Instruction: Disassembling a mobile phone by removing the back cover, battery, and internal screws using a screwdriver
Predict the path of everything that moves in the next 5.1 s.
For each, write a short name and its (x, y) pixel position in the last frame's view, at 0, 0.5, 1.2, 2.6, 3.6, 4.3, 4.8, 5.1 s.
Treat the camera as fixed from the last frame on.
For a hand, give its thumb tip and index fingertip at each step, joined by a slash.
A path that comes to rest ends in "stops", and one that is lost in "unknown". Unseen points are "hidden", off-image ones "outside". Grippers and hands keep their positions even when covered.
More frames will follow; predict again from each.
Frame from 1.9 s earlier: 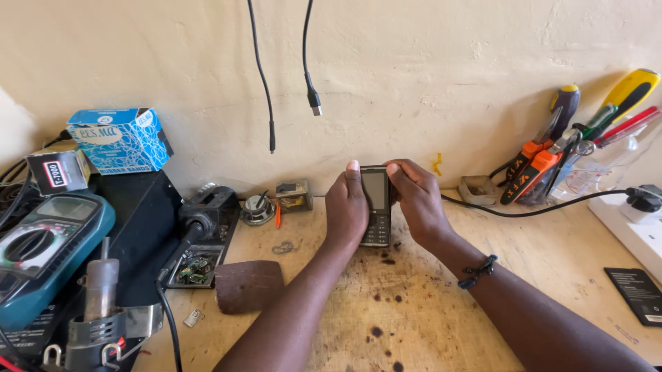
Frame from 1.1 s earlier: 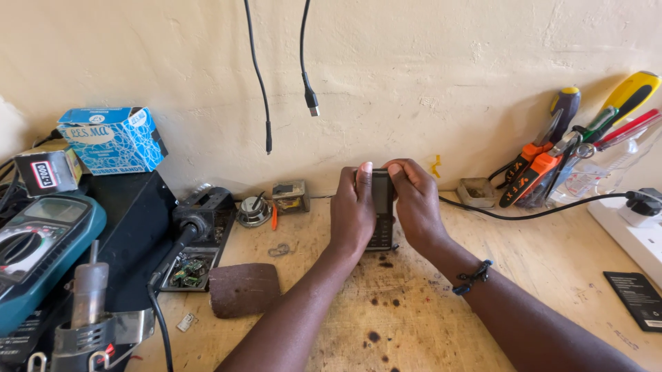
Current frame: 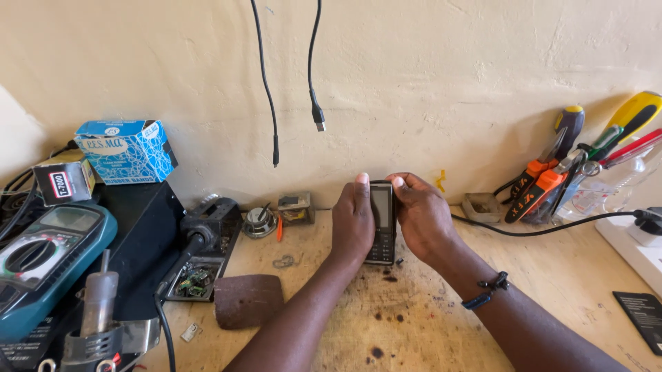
black keypad mobile phone: (381, 222) (374, 223) (358, 209) (344, 199) (343, 201) (357, 192) (367, 204) (366, 201)
black protective phone case: hidden hidden (367, 207) (355, 198) (355, 198) (369, 195) (381, 203) (380, 202)
left hand: (362, 175)/(371, 203) (356, 178)/(385, 195) (325, 168)/(358, 180) (311, 164)/(325, 184) (313, 162)/(333, 181) (380, 172)/(347, 151) (386, 198)/(370, 150) (378, 202)/(368, 151)
right hand: (395, 178)/(385, 178) (389, 179)/(382, 180) (364, 215)/(364, 193) (364, 227)/(359, 220) (368, 236)/(356, 222) (375, 217)/(375, 208) (381, 216)/(379, 178) (380, 218)/(377, 163)

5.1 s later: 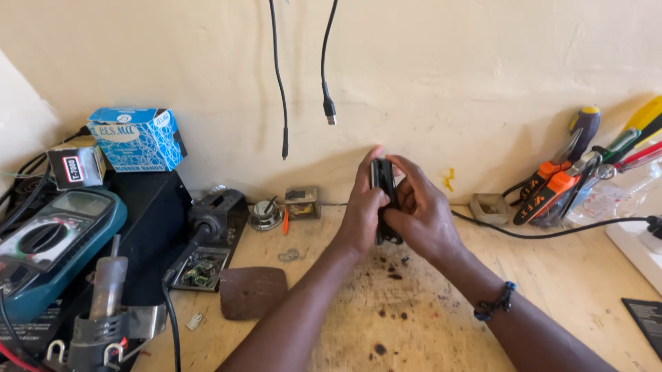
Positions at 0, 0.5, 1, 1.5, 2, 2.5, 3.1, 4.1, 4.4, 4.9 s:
black keypad mobile phone: (378, 196) (380, 200) (384, 201) (385, 200) (361, 192) (358, 191) (360, 189) (357, 189) (345, 183) (350, 175)
black protective phone case: (391, 197) (395, 199) (401, 197) (399, 198) (375, 188) (368, 181) (367, 180) (409, 175) (403, 187) (395, 214)
thin black phone back cover: hidden hidden hidden hidden hidden hidden hidden (358, 191) (347, 185) (350, 176)
left hand: (390, 197)/(380, 146) (399, 195)/(388, 155) (399, 188)/(398, 175) (397, 192)/(396, 180) (362, 175)/(366, 173) (348, 175)/(356, 177) (354, 177)/(359, 177) (350, 171)/(356, 167) (337, 164)/(341, 156) (333, 154)/(353, 147)
right hand: (391, 214)/(390, 158) (395, 215)/(390, 161) (400, 215)/(394, 161) (400, 201)/(388, 162) (385, 235)/(374, 164) (395, 220)/(376, 185) (408, 208)/(381, 180) (435, 181)/(442, 162) (415, 201)/(416, 185) (409, 213)/(411, 202)

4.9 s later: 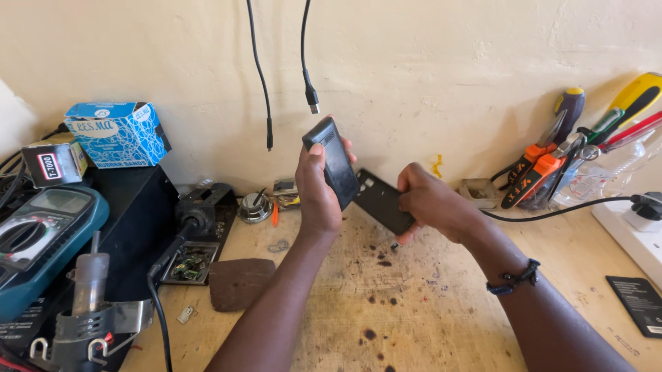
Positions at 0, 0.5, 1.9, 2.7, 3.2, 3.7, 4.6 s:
black keypad mobile phone: (334, 164) (370, 191) (383, 196) (373, 191) (344, 179) (332, 180) (340, 183)
black protective phone case: (383, 203) (376, 240) stops
thin black phone back cover: (335, 165) (372, 192) (383, 196) (374, 191) (346, 179) (334, 181) (353, 174)
left hand: (316, 143)/(338, 136) (350, 148)/(397, 157) (403, 178)/(386, 154) (377, 163)/(383, 164) (341, 148)/(342, 159) (323, 149)/(324, 158) (333, 156)/(331, 149)
right hand: (397, 202)/(399, 190) (396, 181)/(395, 182) (404, 155)/(393, 149) (383, 169)/(378, 162) (360, 202)/(351, 182) (359, 210)/(345, 185) (377, 212)/(360, 182)

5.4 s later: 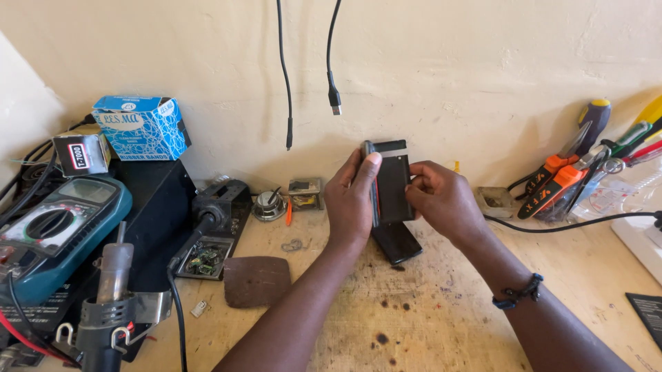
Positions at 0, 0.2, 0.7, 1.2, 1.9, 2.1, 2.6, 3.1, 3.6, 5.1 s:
black keypad mobile phone: (372, 186) (351, 177) (371, 182) (389, 190) (389, 190) (388, 188) (389, 190) (389, 191) (389, 193) (377, 182)
thin black phone back cover: (393, 183) (396, 195) (391, 239) (402, 243) (405, 248) stops
red phone battery: (375, 194) (356, 181) (374, 190) (390, 199) (389, 201) (389, 199) (392, 201) (392, 204) (392, 204) (430, 184)
left hand: (380, 156)/(366, 146) (331, 149)/(352, 148) (352, 151)/(374, 160) (371, 157)/(393, 165) (372, 158)/(396, 167) (369, 161)/(385, 170) (374, 168)/(390, 170) (373, 173)/(388, 177) (376, 171)/(390, 177) (357, 149)/(383, 162)
right hand: (404, 192)/(399, 176) (407, 208)/(402, 193) (394, 224)/(410, 228) (415, 238)/(420, 239) (423, 169)/(425, 178) (410, 176)/(406, 173) (398, 186)/(394, 178) (402, 189)/(394, 180) (401, 190)/(394, 180) (442, 164)/(446, 155)

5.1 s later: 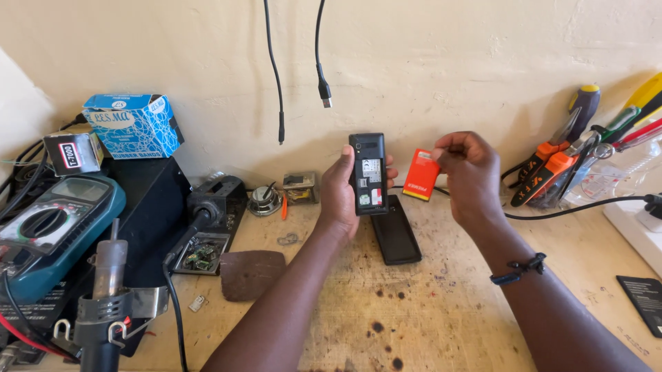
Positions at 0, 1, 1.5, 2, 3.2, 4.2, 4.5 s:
black keypad mobile phone: (369, 175) (371, 181) (377, 186) stops
red phone battery: (421, 175) (394, 221) stops
small green screwdriver: (617, 125) (617, 125) (617, 125) (617, 125) (629, 119) (586, 107) (568, 102)
left hand: (349, 142)/(375, 154) (362, 150)/(379, 161) (373, 157)/(389, 165) (365, 154)/(391, 165) stops
right hand: (434, 155)/(438, 146) (433, 143)/(427, 150) (612, 116)/(603, 125) (595, 94)/(625, 125) (593, 127)/(601, 130) (643, 95)/(632, 89) (604, 57)/(585, 46)

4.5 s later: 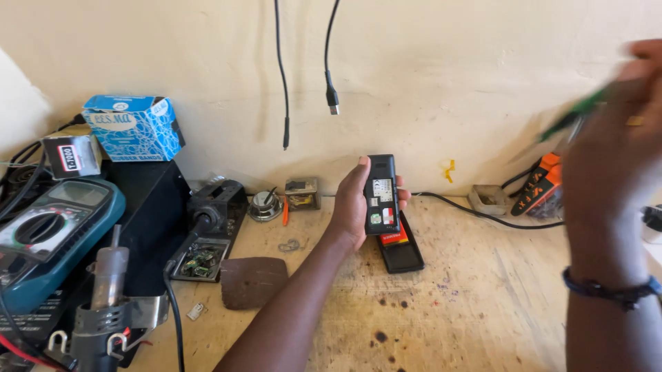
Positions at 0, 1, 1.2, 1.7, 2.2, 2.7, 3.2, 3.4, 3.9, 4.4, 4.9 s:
black keypad mobile phone: (381, 194) (379, 213) (378, 214) (366, 224) (361, 225) (364, 234) (363, 232) (365, 231) (365, 224) stops
small green screwdriver: (575, 115) (456, 152) (451, 154) (425, 173) (418, 176) (441, 176) (440, 173) stops
left hand: (365, 160)/(392, 172) (363, 158)/(397, 169) (363, 158)/(399, 170) (369, 167)/(394, 193) (364, 168)/(387, 195) (385, 174)/(398, 210) (383, 172)/(395, 206) (383, 173)/(396, 207) (373, 163)/(392, 194) (373, 167)/(391, 196) (376, 169)/(391, 195)
right hand: (608, 72)/(589, 61) (449, 149)/(460, 132) (439, 156)/(449, 139) (416, 166)/(408, 164) (407, 170)/(398, 162) (421, 164)/(416, 157) (425, 171)/(421, 159) (419, 178)/(420, 163) (421, 162)/(423, 153) (424, 173)/(421, 156) (423, 172)/(430, 152)

